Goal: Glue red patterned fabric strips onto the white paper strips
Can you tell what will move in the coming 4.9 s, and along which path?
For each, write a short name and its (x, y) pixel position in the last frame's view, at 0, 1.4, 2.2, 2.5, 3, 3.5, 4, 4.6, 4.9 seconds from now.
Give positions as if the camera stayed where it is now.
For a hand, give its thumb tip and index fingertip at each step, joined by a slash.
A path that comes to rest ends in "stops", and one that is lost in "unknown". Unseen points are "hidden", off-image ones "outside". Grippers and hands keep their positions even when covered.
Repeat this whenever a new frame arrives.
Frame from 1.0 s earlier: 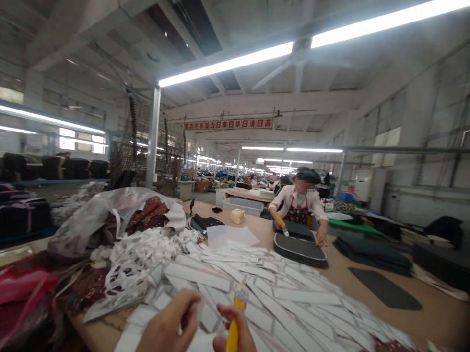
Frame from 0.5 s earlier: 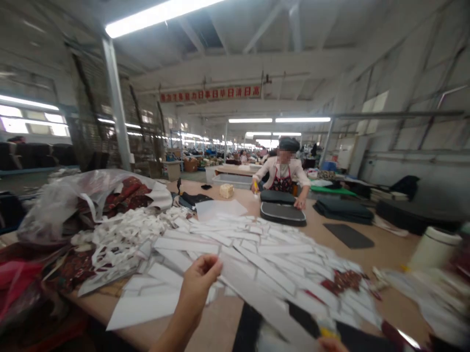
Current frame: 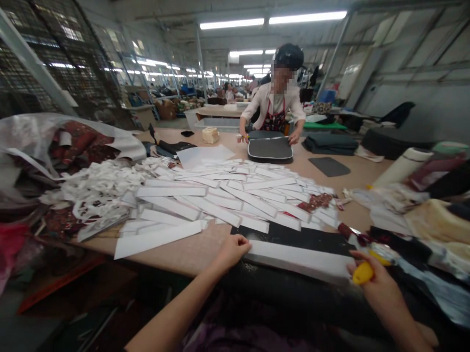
yellow-handled glue brush: hidden (351, 277) (308, 265) (394, 282) outside outside (321, 249) (256, 228) (257, 227)
white paper strip: (300, 261) (285, 263) stops
left hand: (249, 245)/(248, 249) (248, 250)/(245, 254) (260, 265)/(264, 259) (255, 269)/(265, 262) unknown

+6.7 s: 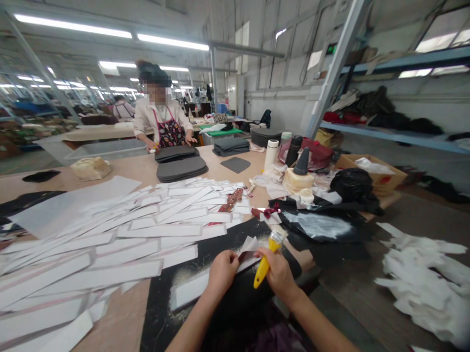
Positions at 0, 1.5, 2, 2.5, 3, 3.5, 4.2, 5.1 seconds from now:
yellow-handled glue brush: (266, 261) hidden hidden (273, 239) (262, 248) (257, 248) (177, 269) (256, 231)
white paper strip: (204, 282) hidden (232, 171) hidden hidden hidden hidden hidden
red patterned fabric strip with pale back: (248, 258) hidden (230, 170) hidden hidden hidden hidden hidden

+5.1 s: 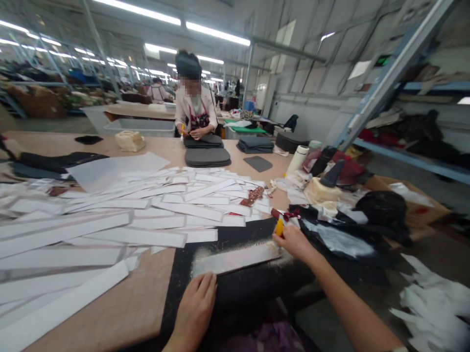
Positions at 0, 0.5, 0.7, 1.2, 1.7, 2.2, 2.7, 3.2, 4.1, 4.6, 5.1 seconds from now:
yellow-handled glue brush: (279, 230) (287, 240) (272, 241) (225, 245) (148, 281) (116, 264) (132, 255) (117, 272) (136, 286) (132, 279) (209, 258)
white paper strip: (66, 303) (66, 303) (66, 303) (66, 303) (66, 303) (66, 303) (66, 303) (66, 303) hidden hidden outside
left hand: (212, 288)/(217, 276) (211, 289)/(217, 278) (207, 280)/(213, 268) (120, 281)/(124, 280) (116, 294)/(124, 293) (125, 297)/(132, 291) (123, 299)/(132, 295) (120, 299)/(129, 295) unknown
right hand: (269, 232)/(272, 238) (283, 236)/(283, 239) unknown

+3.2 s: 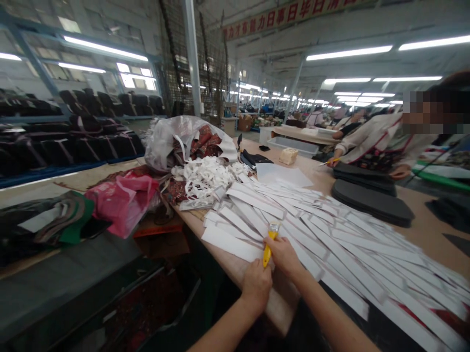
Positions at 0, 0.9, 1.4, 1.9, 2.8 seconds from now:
yellow-handled glue brush: (269, 248) (275, 271) (302, 275) (379, 342) outside
white paper strip: (231, 245) (158, 214) (240, 250) (351, 350) outside
left hand: (263, 268)/(267, 272) (132, 210)/(131, 205) (251, 261)/(257, 243) (336, 293)/(322, 285) (334, 323)/(330, 323)
right hand: (268, 247)/(263, 244) (278, 273)/(270, 267) (280, 283)/(280, 261) unknown

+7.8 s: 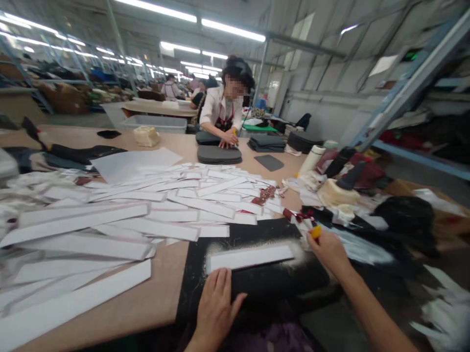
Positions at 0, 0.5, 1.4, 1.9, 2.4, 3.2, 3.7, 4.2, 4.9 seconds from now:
yellow-handled glue brush: (314, 234) (295, 239) (268, 232) (337, 249) (315, 251) (292, 248) stops
white paper strip: (250, 257) (250, 257) (250, 257) (250, 257) (249, 259) (243, 259) (178, 241) (92, 219) hidden
red patterned fabric strip with pale back: hidden hidden hidden hidden (292, 253) (279, 248) (200, 230) (67, 190) hidden
pale-backed fabric strip: hidden hidden hidden hidden hidden hidden (265, 251) (257, 266) (281, 249)
left hand: (241, 291)/(231, 271) (254, 291)/(245, 270) (257, 282)/(250, 267) (288, 249)/(288, 253) (285, 247)/(286, 250) (275, 251)/(276, 253) (183, 232)/(180, 231) (98, 198)/(94, 202) (250, 260)/(252, 250)
right hand: (301, 235)/(303, 242) (291, 240)/(287, 240) (267, 234)/(266, 237) (327, 244)/(323, 244) (313, 249)/(305, 237) (286, 250)/(287, 241) stops

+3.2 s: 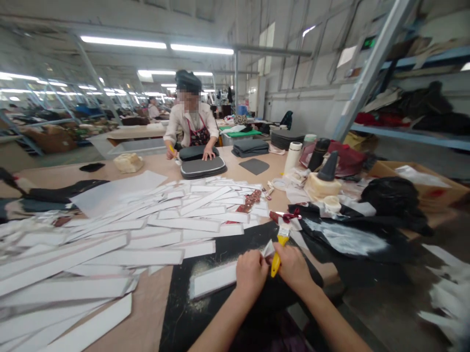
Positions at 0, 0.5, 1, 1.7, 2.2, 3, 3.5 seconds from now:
yellow-handled glue brush: (278, 252) (277, 252) (276, 251) (276, 252) (279, 252) (200, 271) (284, 237)
white paper strip: (224, 276) (149, 272) (50, 267) hidden hidden hidden hidden
red patterned fabric strip with pale back: (264, 255) (177, 254) outside hidden hidden hidden hidden
pale-backed fabric strip: hidden (228, 268) (219, 287) (236, 266) (199, 284) stops
left hand: (260, 260)/(261, 262) (157, 260)/(154, 260) (36, 249)/(34, 254) (235, 274)/(236, 263) (195, 302)/(206, 289) (199, 312)/(207, 296) (184, 313)/(193, 296)
right hand: (272, 256)/(272, 246) (270, 258)/(270, 248) (270, 259)/(270, 248) (271, 259)/(270, 248) (281, 254)/(273, 246) (195, 278)/(198, 276) (274, 240)/(274, 236)

